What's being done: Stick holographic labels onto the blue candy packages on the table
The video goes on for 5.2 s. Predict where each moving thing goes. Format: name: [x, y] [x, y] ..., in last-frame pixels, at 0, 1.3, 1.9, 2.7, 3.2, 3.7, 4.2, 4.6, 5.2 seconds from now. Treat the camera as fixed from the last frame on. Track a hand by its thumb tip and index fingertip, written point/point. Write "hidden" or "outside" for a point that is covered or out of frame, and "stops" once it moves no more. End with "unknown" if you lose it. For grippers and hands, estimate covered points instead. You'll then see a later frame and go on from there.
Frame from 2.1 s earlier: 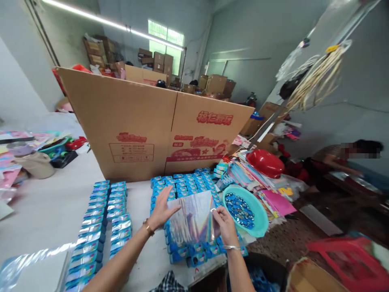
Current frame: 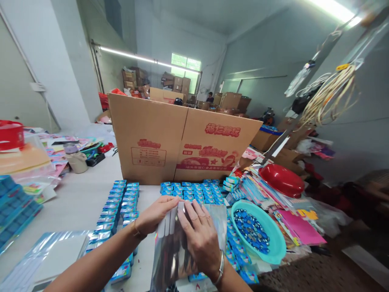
holographic label sheet: [181, 246] [200, 233] [198, 227] stops
holographic label strip: hidden [194, 209] [163, 210] [161, 205] [162, 206] [163, 206] [163, 206] hidden hidden
holographic label strip: hidden [189, 222] hidden hidden hidden [163, 195] [163, 199] [165, 197] [163, 192]
holographic label strip: hidden [194, 236] hidden hidden hidden hidden hidden hidden [168, 205]
left hand: [183, 200]/[189, 205] [180, 206]/[188, 213] [160, 206]/[162, 214] [157, 205]/[159, 209] [159, 206]/[159, 210] [155, 194]/[157, 199] [157, 197]/[158, 200] [162, 200]/[162, 196] [152, 190]/[161, 196]
right hand: [189, 225]/[178, 212] [200, 215]/[196, 211] [167, 203]/[174, 198] [166, 202]/[170, 196] [168, 203]/[170, 195] [168, 193]/[172, 192] [170, 192]/[171, 194] [171, 193]/[171, 194] [165, 190]/[167, 194]

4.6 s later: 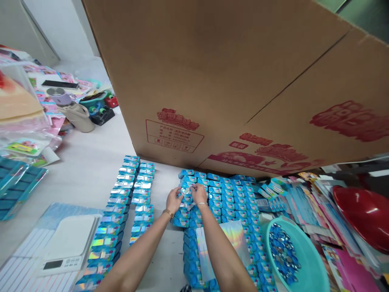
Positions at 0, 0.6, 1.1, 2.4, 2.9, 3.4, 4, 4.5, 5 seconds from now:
holographic label sheet: [225, 248] [225, 248] [225, 248] [225, 248] [225, 248] [225, 248] [225, 248] [225, 248] [226, 261]
holographic label strip: hidden [193, 217] [181, 196] [190, 198] [186, 189] [185, 190] [187, 190] hidden hidden
left hand: [182, 195]/[182, 188] [171, 185]/[181, 191] [176, 192]/[176, 195] [186, 198]/[189, 204] [181, 186]/[181, 190] [181, 186]/[180, 190] [179, 185]/[178, 184] [221, 235]/[221, 224] [218, 236]/[219, 228]
right hand: [193, 187]/[193, 187] [190, 193]/[191, 196] [187, 195]/[188, 199] [195, 186]/[197, 190] [192, 190]/[193, 183] [192, 191]/[192, 181] [197, 192]/[195, 183] [230, 233]/[221, 219] [225, 239]/[220, 226]

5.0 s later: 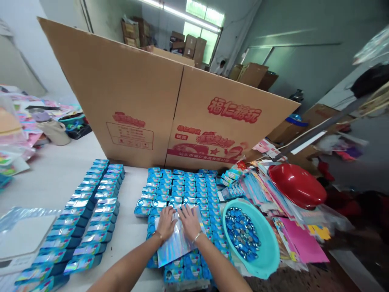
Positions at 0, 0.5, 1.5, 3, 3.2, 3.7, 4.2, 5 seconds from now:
holographic label strip: hidden hidden [186, 243] [138, 199] [139, 200] [139, 202] [138, 200] hidden
holographic label strip: hidden hidden hidden hidden hidden hidden [145, 194] [133, 208]
left hand: [175, 219]/[176, 212] [175, 220]/[177, 212] [175, 218]/[176, 208] [134, 199]/[136, 202] [133, 200]/[136, 203] [135, 201]/[138, 204] [131, 196]/[135, 197] [130, 205]/[132, 208]
right hand: [180, 220]/[176, 209] [181, 225]/[178, 215] [193, 244]/[191, 241] [144, 198]/[150, 194] [144, 200]/[150, 194] [145, 200]/[149, 194] [147, 198]/[150, 195] [143, 207]/[141, 211]

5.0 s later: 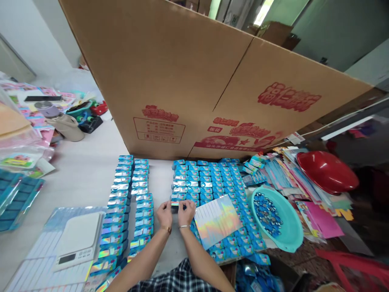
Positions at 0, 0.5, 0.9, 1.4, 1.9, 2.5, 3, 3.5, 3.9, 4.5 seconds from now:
right hand: [182, 201]/[180, 205] [182, 201]/[182, 201] [200, 201]/[198, 195] [222, 203]/[215, 196] [223, 210]/[218, 199] [231, 217]/[224, 209] [254, 225]/[247, 222] [226, 210]/[218, 199] [228, 210]/[220, 199] [229, 215]/[221, 203]

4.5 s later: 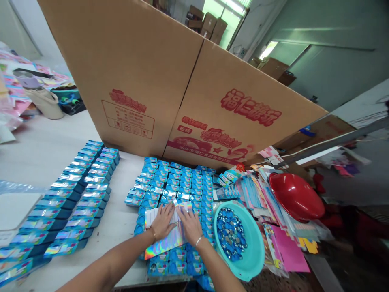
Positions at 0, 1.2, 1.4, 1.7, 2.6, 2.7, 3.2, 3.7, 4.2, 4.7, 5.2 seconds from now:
holographic label sheet: [170, 229] [169, 229] [171, 228] [169, 228] [173, 219] stops
holographic label strip: hidden hidden [183, 224] [181, 225] [144, 163] [144, 161] [146, 161] [149, 163] [147, 157] stops
left hand: [176, 224]/[177, 208] [176, 224]/[177, 208] [176, 224]/[176, 207] [173, 208]/[176, 206] [140, 162]/[141, 166] [141, 160]/[142, 164] [142, 161]/[144, 165] [146, 163]/[146, 167] [134, 155]/[142, 162] [140, 161]/[141, 163] [138, 159]/[138, 163]
right hand: [183, 223]/[176, 208] [186, 226]/[177, 212] [191, 238]/[186, 219] [190, 220]/[198, 202] [151, 162]/[159, 153] [151, 162]/[158, 152] [153, 162]/[157, 152] [155, 164]/[162, 154] [151, 158]/[152, 158] [147, 165]/[146, 168] [151, 161]/[152, 165]

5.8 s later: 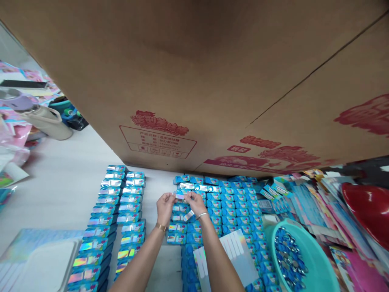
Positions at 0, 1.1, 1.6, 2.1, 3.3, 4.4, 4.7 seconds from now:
holographic label sheet: [227, 261] [227, 261] [227, 261] [227, 261] [227, 261] [222, 270] [223, 263]
holographic label strip: [188, 216] [183, 209] [190, 204] [181, 191] [179, 178] hidden hidden
left hand: [175, 194]/[174, 197] [176, 190]/[176, 194] [170, 193]/[177, 196] [177, 189]/[177, 195] [174, 177]/[175, 180] [233, 274]/[227, 245] [235, 261]/[236, 239]
right hand: [184, 193]/[186, 200] [187, 193]/[187, 191] [193, 186]/[195, 189] [184, 185]/[188, 179] [184, 177]/[182, 171] [245, 247]/[235, 229] [246, 238]/[237, 230]

